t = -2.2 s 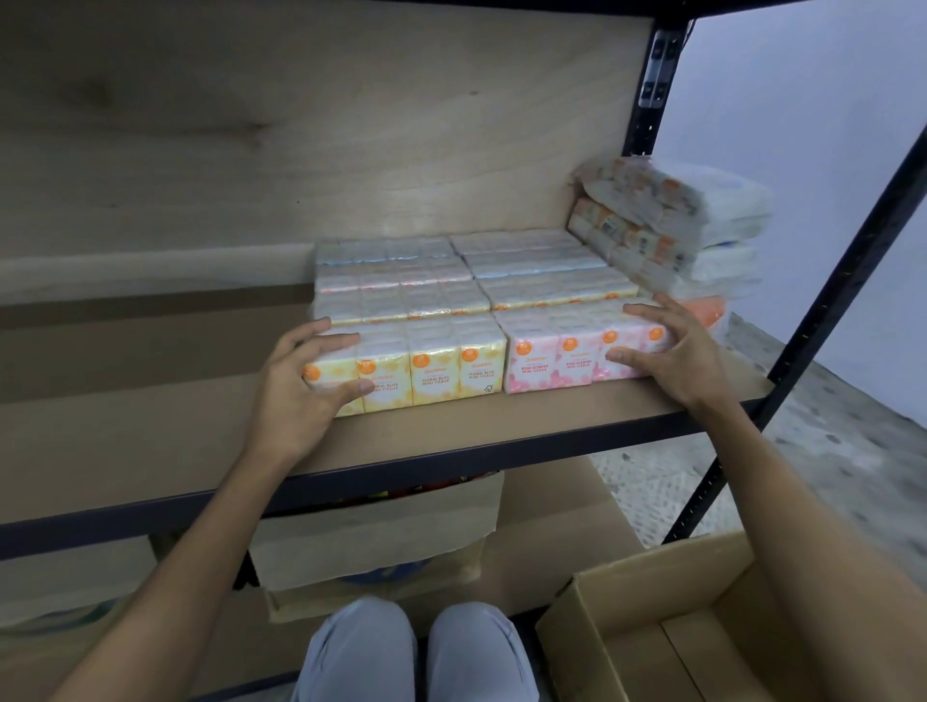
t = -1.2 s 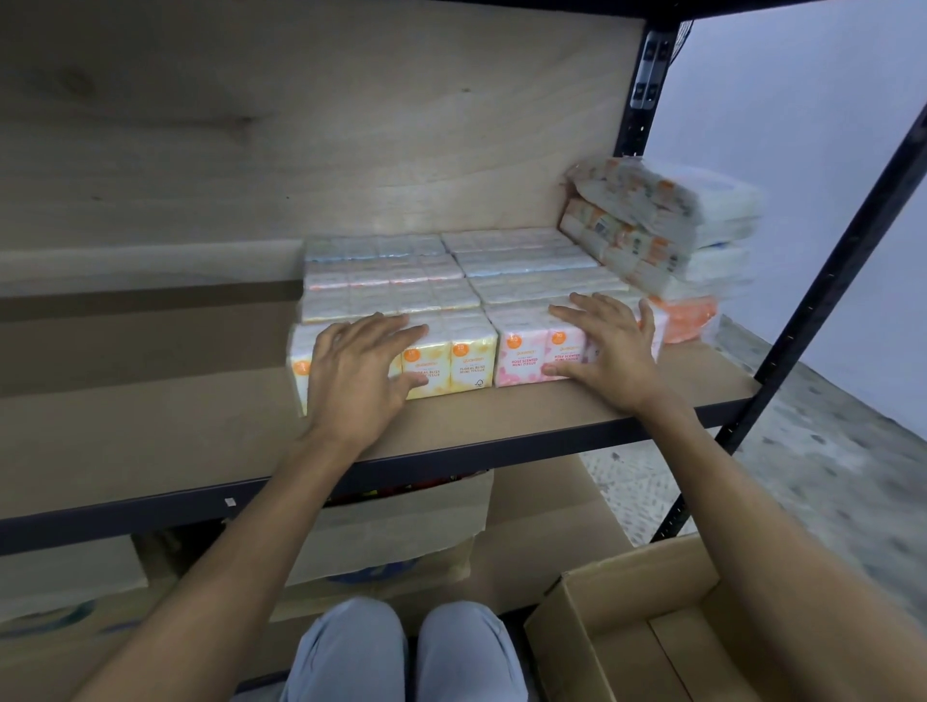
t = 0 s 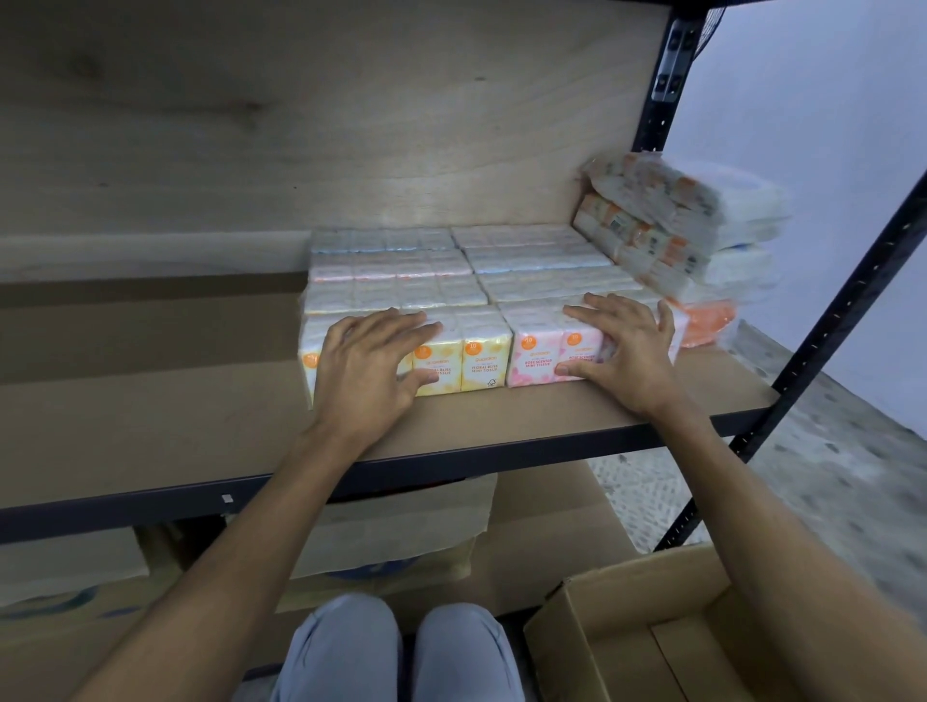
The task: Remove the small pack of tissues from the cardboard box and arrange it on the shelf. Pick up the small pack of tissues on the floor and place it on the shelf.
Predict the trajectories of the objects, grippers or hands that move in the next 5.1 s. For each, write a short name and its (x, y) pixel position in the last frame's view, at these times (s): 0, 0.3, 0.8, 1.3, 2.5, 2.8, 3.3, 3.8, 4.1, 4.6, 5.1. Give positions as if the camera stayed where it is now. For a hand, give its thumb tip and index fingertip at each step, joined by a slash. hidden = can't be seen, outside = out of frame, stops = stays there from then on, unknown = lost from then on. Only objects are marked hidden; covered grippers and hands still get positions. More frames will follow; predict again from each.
small blue tissue pack: hidden hidden hidden outside outside outside outside outside outside (203, 673) (5, 487)
small blue tissue pack: hidden hidden hidden outside outside outside outside outside outside (272, 653) (85, 476)
left hand: (435, 369)/(432, 323) (435, 375)/(434, 322) (375, 425)/(366, 365) (302, 630)/(299, 574) outside outside outside outside outside/(320, 691) (226, 645)/(207, 607) (132, 436)/(111, 393)
right hand: (558, 367)/(571, 304) (557, 368)/(570, 306) (501, 396)/(507, 336) (325, 631)/(338, 564) outside outside outside outside outside/(394, 671) (300, 618)/(324, 555) (215, 417)/(256, 392)

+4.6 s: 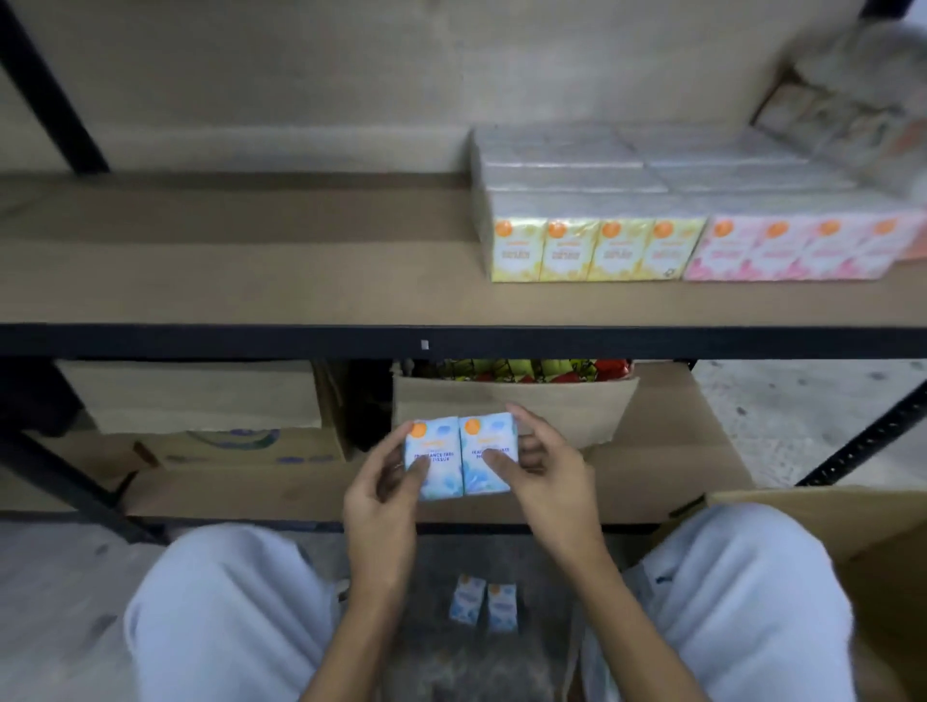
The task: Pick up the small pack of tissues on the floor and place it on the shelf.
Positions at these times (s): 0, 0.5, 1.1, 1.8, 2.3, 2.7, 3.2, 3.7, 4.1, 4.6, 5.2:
small blue tissue pack: (435, 457) (369, 255) (364, 260) (364, 243) (364, 228) (367, 222) (368, 223) (369, 225) stops
small blue tissue pack: (490, 453) (438, 251) (426, 257) (416, 243) (411, 227) stops
left hand: (426, 458)/(414, 424) (371, 264)/(360, 223) (375, 273)/(362, 248) (372, 278)/(371, 242) (371, 255)/(367, 226) (372, 251)/(371, 219) (371, 251)/(370, 219) (370, 252)/(371, 219) (372, 254)/(371, 217) (369, 262)/(362, 229) (411, 388)/(414, 347)
right hand: (485, 450)/(504, 404) (441, 254)/(472, 237) (419, 296)/(425, 252) (408, 277)/(416, 240) (402, 257)/(412, 224) (403, 249)/(414, 218) (402, 249)/(413, 218) (403, 249)/(413, 217) (401, 250)/(411, 215) (408, 268)/(422, 226) (442, 388)/(441, 344)

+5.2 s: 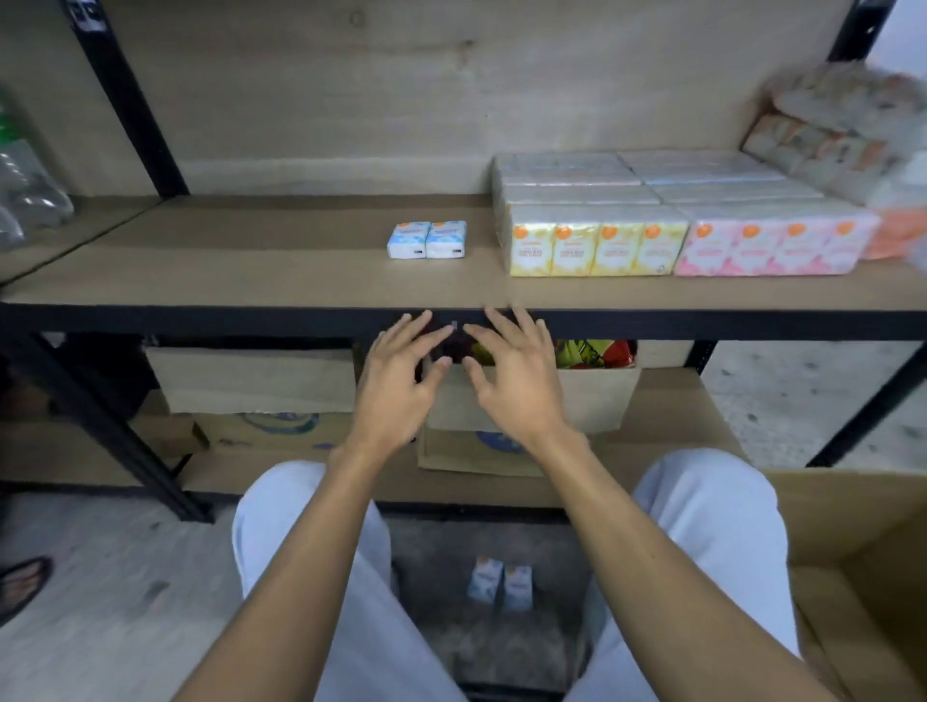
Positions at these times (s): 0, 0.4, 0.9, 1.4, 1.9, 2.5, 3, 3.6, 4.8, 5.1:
small blue tissue pack: (485, 579) (485, 579) (487, 560) (487, 572) (488, 585) (489, 579) (489, 569) (479, 493) (394, 247) (394, 248)
small blue tissue pack: (517, 586) (517, 586) (517, 565) (517, 580) (517, 587) (517, 582) (518, 570) (512, 497) (435, 245) (434, 244)
left hand: (445, 357)/(448, 325) (481, 492)/(480, 461) (486, 566)/(481, 552) (487, 591)/(481, 564) (494, 612)/(484, 581) (493, 597)/(486, 574) (492, 586)/(485, 563) (483, 522)/(475, 494) (401, 282)/(389, 260) (399, 288)/(396, 256)
right hand: (469, 356)/(469, 323) (502, 491)/(504, 460) (513, 574)/(515, 572) (511, 590)/(517, 570) (513, 603)/(513, 585) (511, 594)/(521, 580) (511, 585)/(520, 571) (503, 525)/(512, 498) (431, 278)/(447, 253) (434, 275)/(447, 251)

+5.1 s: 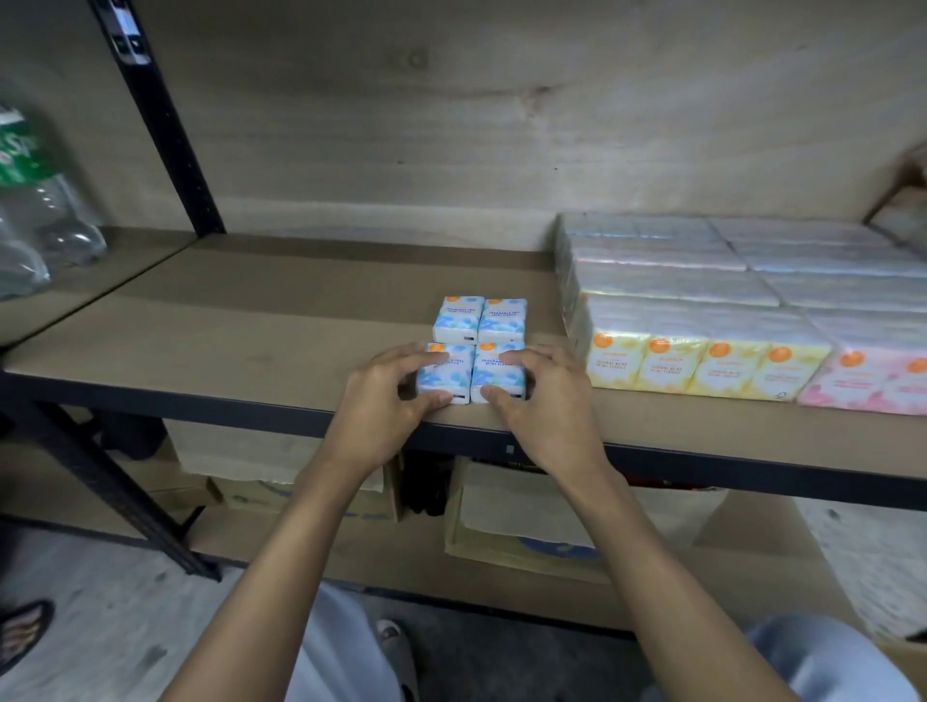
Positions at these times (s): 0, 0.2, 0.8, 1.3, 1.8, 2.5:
left hand: (445, 395)/(443, 354) (445, 386)/(445, 355) stops

